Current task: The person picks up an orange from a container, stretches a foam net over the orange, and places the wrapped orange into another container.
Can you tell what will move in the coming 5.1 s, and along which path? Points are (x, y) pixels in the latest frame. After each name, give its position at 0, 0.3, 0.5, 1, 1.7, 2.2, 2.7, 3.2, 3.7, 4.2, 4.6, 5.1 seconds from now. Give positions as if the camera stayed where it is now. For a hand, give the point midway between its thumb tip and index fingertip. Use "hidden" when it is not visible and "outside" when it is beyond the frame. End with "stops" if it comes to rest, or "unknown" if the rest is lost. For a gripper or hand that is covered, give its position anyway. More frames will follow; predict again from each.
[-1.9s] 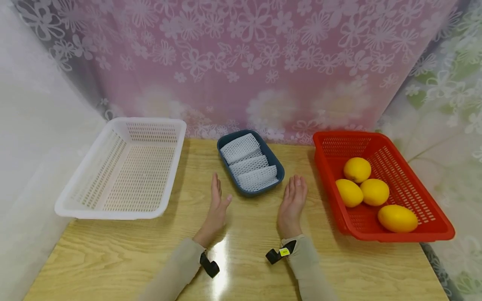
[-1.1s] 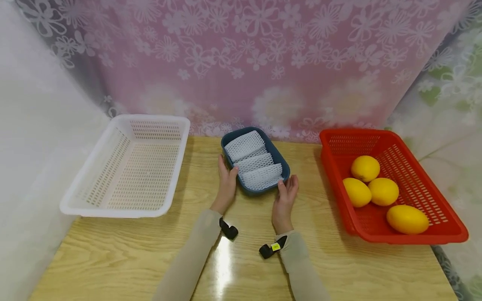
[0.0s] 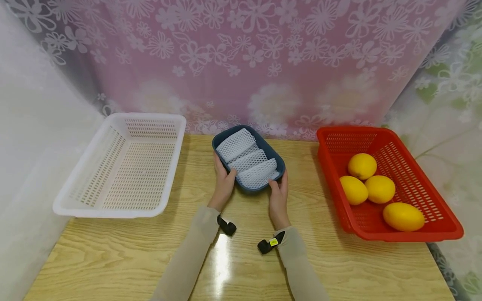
left hand: (229, 158) (230, 162) (230, 160) (227, 157) (228, 165) (228, 168) (229, 169) (229, 169) (229, 169) (241, 183) (258, 209) (253, 204)
right hand: (283, 172) (285, 167) (286, 165) (287, 157) (288, 145) (287, 142) (287, 141) (294, 145) (294, 157) (292, 173) (321, 175) (361, 178)

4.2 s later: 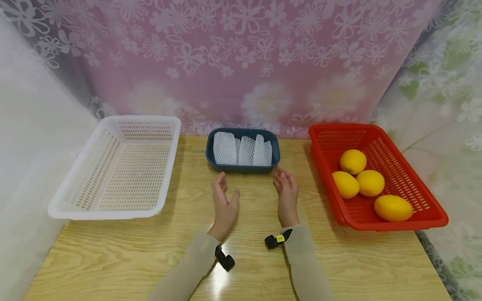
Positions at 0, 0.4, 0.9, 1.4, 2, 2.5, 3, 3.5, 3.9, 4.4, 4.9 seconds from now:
orange: (345, 185) (345, 185) (345, 185) (343, 184) (340, 185) (349, 176) (345, 163) (308, 174) (272, 186) (250, 199) (246, 204)
left hand: (237, 181) (254, 205) (250, 202) stops
right hand: (286, 170) (314, 170) (352, 172) (344, 179) (343, 185) (352, 174) (347, 162) (311, 173) (276, 186) (253, 199) (250, 205)

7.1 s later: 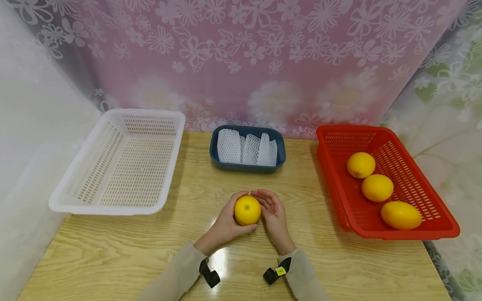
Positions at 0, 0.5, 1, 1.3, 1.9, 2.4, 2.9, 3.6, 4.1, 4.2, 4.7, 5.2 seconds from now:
white foam net sleeve: (229, 145) (229, 145) (229, 145) (229, 145) (229, 147) (232, 145) (241, 139) (260, 131) (270, 161) (271, 169) (257, 212) (242, 222)
left hand: (258, 208) (257, 206) (257, 206) (257, 207) (257, 207) (257, 206) (258, 207) (257, 207) (256, 206) (256, 206) (243, 196) (245, 198)
right hand: (264, 198) (263, 200) (263, 192) (256, 167) (241, 147) (244, 147) (255, 139) (271, 137) (273, 169) (272, 176) (263, 205) (250, 217)

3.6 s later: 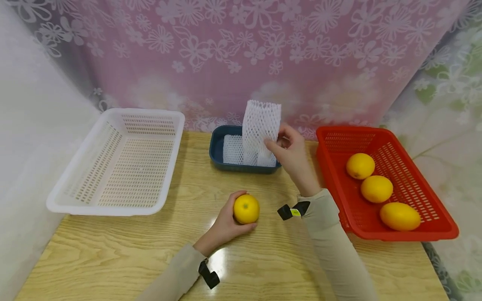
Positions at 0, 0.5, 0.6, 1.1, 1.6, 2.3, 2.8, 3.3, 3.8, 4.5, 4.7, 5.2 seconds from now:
white foam net sleeve: (261, 131) (270, 162) (271, 170) (257, 213) (242, 223) (257, 235) (262, 238) (264, 237) (246, 242) (257, 222) (256, 216) (248, 205)
left hand: (256, 207) (256, 207) (255, 207) (243, 197) (245, 199) (252, 215) (250, 221) (247, 220) (228, 205) (259, 214) (254, 211) (239, 190)
right hand: (271, 138) (273, 170) (272, 177) (263, 206) (250, 218) (253, 206) (260, 205) (270, 205) (261, 210) (272, 190) (269, 187) (265, 191)

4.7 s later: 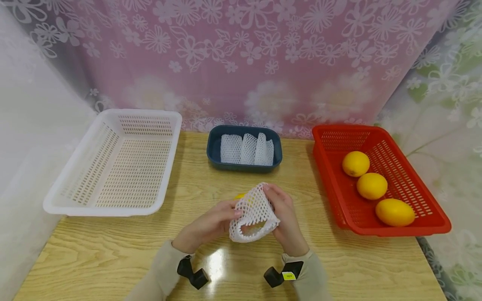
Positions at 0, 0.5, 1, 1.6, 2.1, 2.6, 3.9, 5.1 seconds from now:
orange: (245, 207) (245, 207) (245, 207) (246, 208) (247, 208) (247, 208) (243, 202) (246, 197)
white foam net sleeve: (254, 214) (246, 204) (244, 206) (245, 209) (247, 209) (247, 210) (244, 202) (246, 198)
left hand: (252, 209) (237, 189) (234, 191) (237, 194) (237, 195) (252, 206) (251, 203) (249, 201)

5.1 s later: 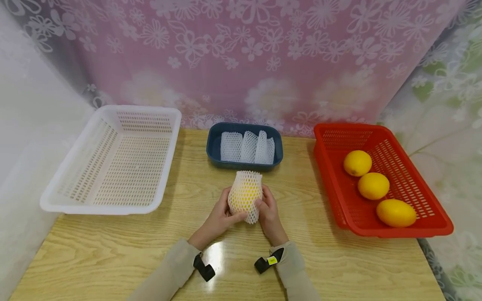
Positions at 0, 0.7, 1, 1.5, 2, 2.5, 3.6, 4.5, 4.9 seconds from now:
orange: (246, 196) (247, 195) (248, 195) (248, 195) (248, 195) (243, 194) (240, 197) (239, 196) (236, 193)
white foam net sleeve: (246, 196) (248, 195) (249, 195) (248, 195) (249, 196) (243, 196) (240, 197) (239, 196) (236, 193)
left hand: (249, 200) (246, 196) (245, 196) (243, 198) (238, 190) (239, 191) (244, 194) (241, 193) (240, 191)
right hand: (259, 190) (261, 189) (263, 188) (262, 189) (264, 190) (254, 194) (253, 195) (251, 199) (248, 197)

